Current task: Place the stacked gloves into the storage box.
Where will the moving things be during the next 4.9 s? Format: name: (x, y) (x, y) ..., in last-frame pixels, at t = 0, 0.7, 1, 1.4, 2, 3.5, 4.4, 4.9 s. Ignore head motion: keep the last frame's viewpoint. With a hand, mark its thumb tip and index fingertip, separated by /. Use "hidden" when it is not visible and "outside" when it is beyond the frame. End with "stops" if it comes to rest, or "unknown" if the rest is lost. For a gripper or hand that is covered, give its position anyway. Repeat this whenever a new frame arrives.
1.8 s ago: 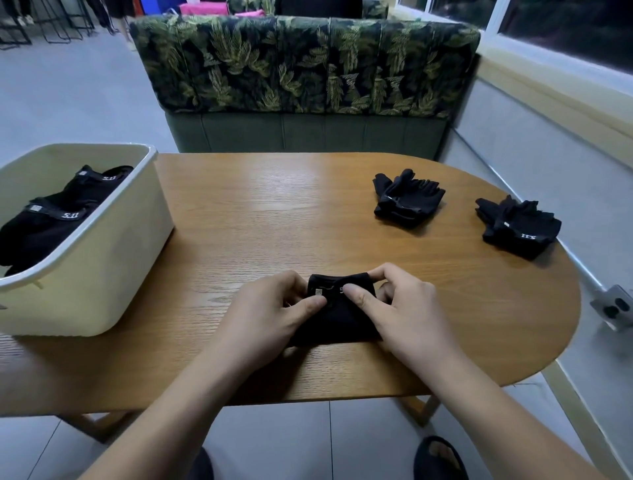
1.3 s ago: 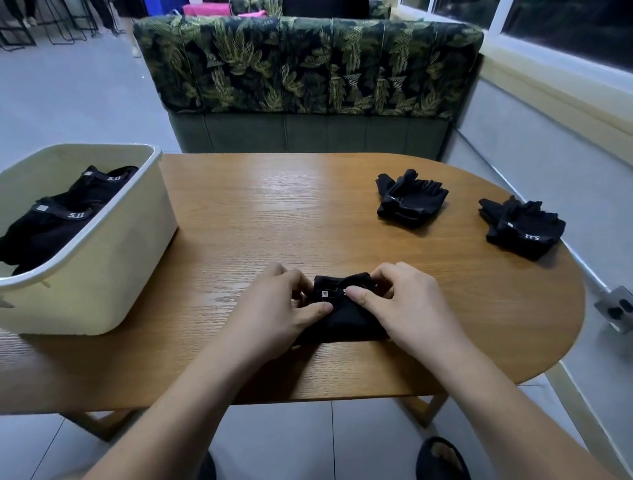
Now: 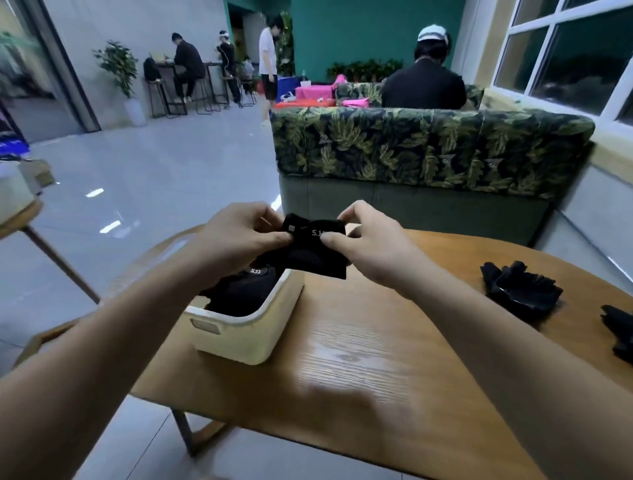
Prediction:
black fingerless glove pair: (312, 247) (265, 245) (266, 245) (266, 253) hidden (274, 248) stops
black fingerless glove pair: (620, 332) (620, 332) (620, 332) (620, 332) (620, 332) outside (534, 373) (487, 377)
left hand: (291, 236)/(284, 234) (253, 235)/(243, 224) (245, 241)/(270, 239) (256, 252)/(269, 254) (296, 219)/(304, 215) (448, 357)/(447, 352) (466, 403)/(476, 381) (449, 407)/(455, 388)
right hand: (323, 232)/(338, 227) (284, 231)/(284, 223) (288, 235)/(269, 234) (293, 246)/(290, 256) (324, 228)/(317, 225) (620, 366)/outside (487, 412)/(489, 375) (473, 424)/(461, 388)

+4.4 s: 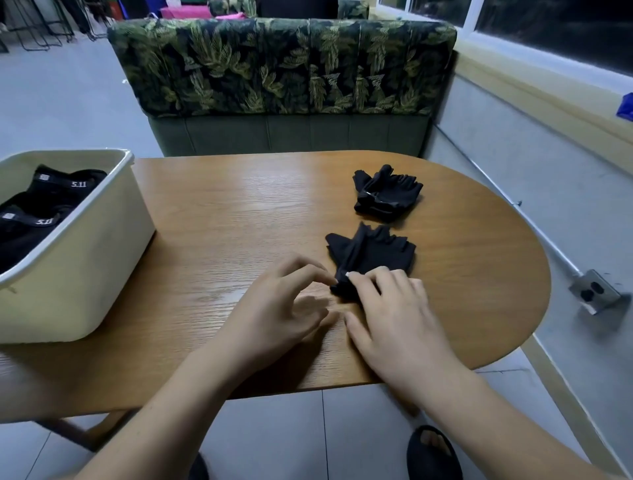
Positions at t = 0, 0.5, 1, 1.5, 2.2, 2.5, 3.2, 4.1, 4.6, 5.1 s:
black fingerless glove pair: (372, 259) (325, 275) (328, 284) (326, 289) (319, 291) (322, 293) (318, 281) outside outside (10, 238)
left hand: (326, 309)/(333, 285) (312, 318)/(315, 298) (312, 301)/(309, 297) (308, 294)/(302, 281) (306, 271)/(292, 278) (312, 278)/(293, 279) (299, 274)/(287, 272) outside outside outside
right hand: (348, 312)/(352, 276) (333, 327)/(323, 296) (339, 315)/(336, 284) (338, 279)/(344, 255) (332, 267)/(349, 279) (331, 275)/(348, 274) (324, 280)/(342, 270) outside outside (31, 192)/(28, 197)

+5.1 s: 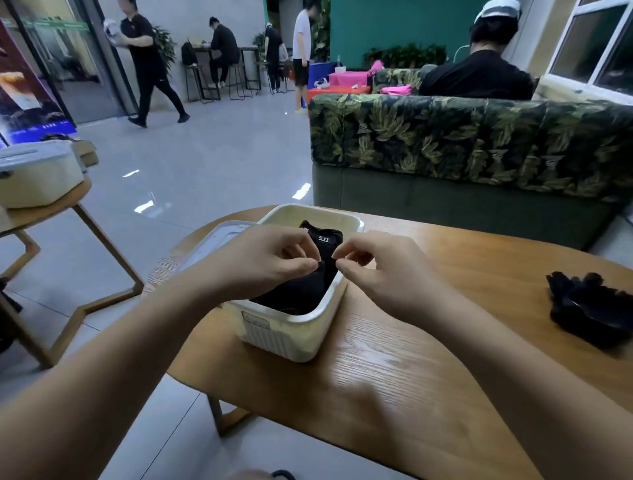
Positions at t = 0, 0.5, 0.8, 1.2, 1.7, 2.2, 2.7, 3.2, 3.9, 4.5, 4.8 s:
black fingerless glove pair: (590, 309) (590, 309) (590, 309) (591, 305) (564, 320) (525, 349) (508, 367) (505, 379) (517, 386) (495, 391) (497, 392)
left hand: (316, 259)/(318, 261) (477, 298)/(475, 299) (504, 342)/(502, 341) (506, 371)/(503, 366) (513, 388)/(509, 374) (515, 404)/(520, 382) (516, 416)/(510, 389) (508, 410)/(503, 395) (514, 399)/(491, 382) (491, 381)/(467, 370) (490, 385)/(467, 375)
right hand: (341, 260)/(336, 262) (533, 304)/(524, 300) (586, 340)/(580, 319) (579, 343)/(593, 312) (555, 358)/(560, 327) (525, 403)/(520, 365) (530, 431)/(516, 394) (545, 439)/(532, 383) (554, 397)/(558, 395) (518, 375)/(531, 377) (516, 376)/(531, 379)

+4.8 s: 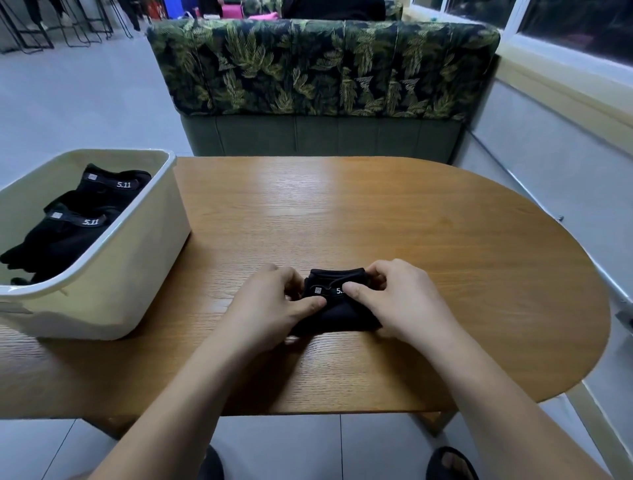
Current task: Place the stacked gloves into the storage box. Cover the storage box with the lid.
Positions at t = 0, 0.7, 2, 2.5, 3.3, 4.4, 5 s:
black fingerless glove pair: (336, 302) (308, 286) outside hidden hidden hidden hidden
cream plastic storage box: (94, 243) (94, 243) (94, 243) (94, 243) (159, 220) (161, 207) (155, 221)
translucent box lid with handle: hidden outside outside outside outside outside (46, 5)
left hand: (324, 298)/(304, 295) (292, 272)/(285, 271) (30, 247)/outside outside (8, 237)/(1, 221) outside outside
right hand: (345, 282)/(359, 280) (335, 267)/(346, 270) (58, 245)/(75, 248) (123, 183)/(118, 195) (143, 227)/(194, 228) (145, 208)/(183, 211) (278, 106)/(308, 52)

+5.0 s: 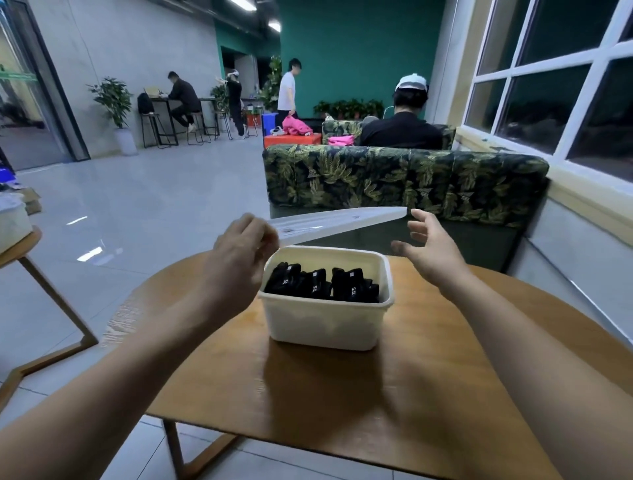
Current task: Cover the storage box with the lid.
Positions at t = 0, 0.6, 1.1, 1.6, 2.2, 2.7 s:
translucent box lid with handle: (331, 223) (361, 219) (338, 245) (327, 270) (327, 272) (340, 272)
left hand: (269, 245)/(273, 247) (290, 215)/(284, 206) (271, 233)/(268, 249) (268, 259)/(256, 279) (273, 262)/(260, 281) (325, 259)/(317, 243)
right hand: (391, 242)/(410, 211) (421, 225)/(426, 233) (405, 237)/(403, 234) (384, 269)/(388, 274) (381, 270)/(386, 278) (361, 257)/(372, 239)

